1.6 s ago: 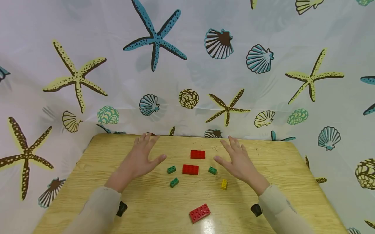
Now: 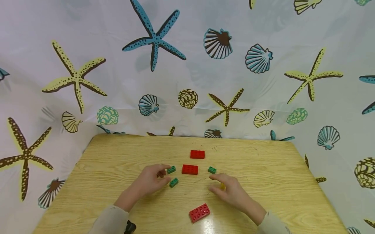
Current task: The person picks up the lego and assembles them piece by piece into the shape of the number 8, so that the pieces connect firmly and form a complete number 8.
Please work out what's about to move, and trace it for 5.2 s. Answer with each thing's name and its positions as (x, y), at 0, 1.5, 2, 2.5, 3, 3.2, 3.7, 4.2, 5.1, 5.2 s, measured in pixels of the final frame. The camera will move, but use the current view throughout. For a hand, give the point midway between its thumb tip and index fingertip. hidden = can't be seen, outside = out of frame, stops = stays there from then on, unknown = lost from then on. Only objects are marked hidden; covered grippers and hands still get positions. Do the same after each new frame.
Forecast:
red lego brick: (199, 213) (199, 211) (198, 205) (197, 203) stops
small green lego brick: (173, 183) (174, 182) (175, 182) (174, 182) (176, 185) (178, 186) (182, 191) (187, 197) (189, 200) (189, 200)
left hand: (163, 168) (169, 174) (169, 175) (168, 176) (170, 179) (172, 181) (177, 185) (180, 190) (182, 193) (182, 193)
right hand: (197, 175) (193, 199) (193, 195) (191, 193) stops

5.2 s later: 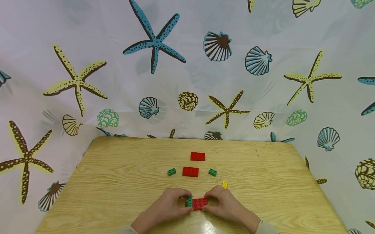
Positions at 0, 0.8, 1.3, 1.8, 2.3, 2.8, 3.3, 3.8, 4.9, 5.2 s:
right hand: (192, 195) (192, 194) (192, 195) (192, 194) (192, 194) (197, 186) (203, 178) (207, 177) stops

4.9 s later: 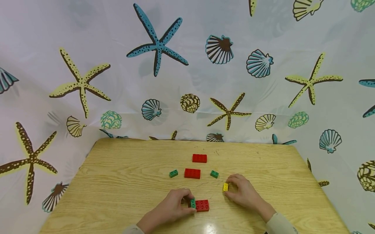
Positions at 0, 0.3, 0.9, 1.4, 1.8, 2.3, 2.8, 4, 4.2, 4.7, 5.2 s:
small yellow lego brick: (225, 187) (224, 187) (219, 190) (215, 194) (212, 197) (209, 200) (207, 202) (207, 202) (207, 203) (207, 202) (207, 198)
left hand: (185, 197) (185, 197) (185, 197) (186, 197) (186, 197) (185, 197) (185, 197) (186, 197) (186, 197) (186, 196) (184, 181)
right hand: (211, 181) (210, 181) (205, 183) (202, 188) (199, 190) (196, 193) (194, 194) (194, 196) (194, 195) (194, 195) (194, 191)

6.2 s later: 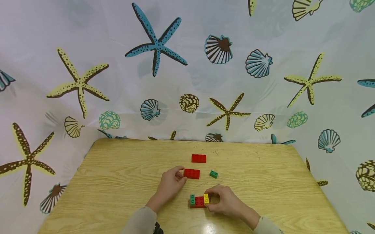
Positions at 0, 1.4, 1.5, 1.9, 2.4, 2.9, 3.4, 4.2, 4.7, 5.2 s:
red lego brick: (192, 174) (194, 174) (194, 174) (193, 174) (195, 178) (197, 184) (198, 189) (200, 194) stops
left hand: (176, 167) (180, 169) (180, 169) (179, 170) (180, 173) (182, 178) (183, 183) (185, 188) stops

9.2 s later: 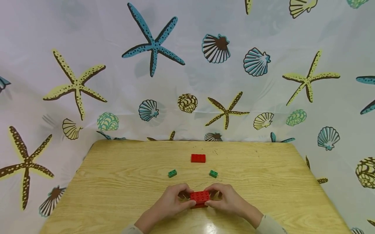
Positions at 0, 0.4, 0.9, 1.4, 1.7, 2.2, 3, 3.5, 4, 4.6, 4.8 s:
small green lego brick: (172, 174) (172, 174) (172, 174) (172, 174) (172, 174) (172, 174) (175, 174) (176, 174) (178, 175) (180, 177) (182, 179)
left hand: (185, 190) (185, 190) (185, 188) (169, 173) (163, 169) (165, 167) (169, 167) (169, 168) (172, 169) (174, 171) (175, 172)

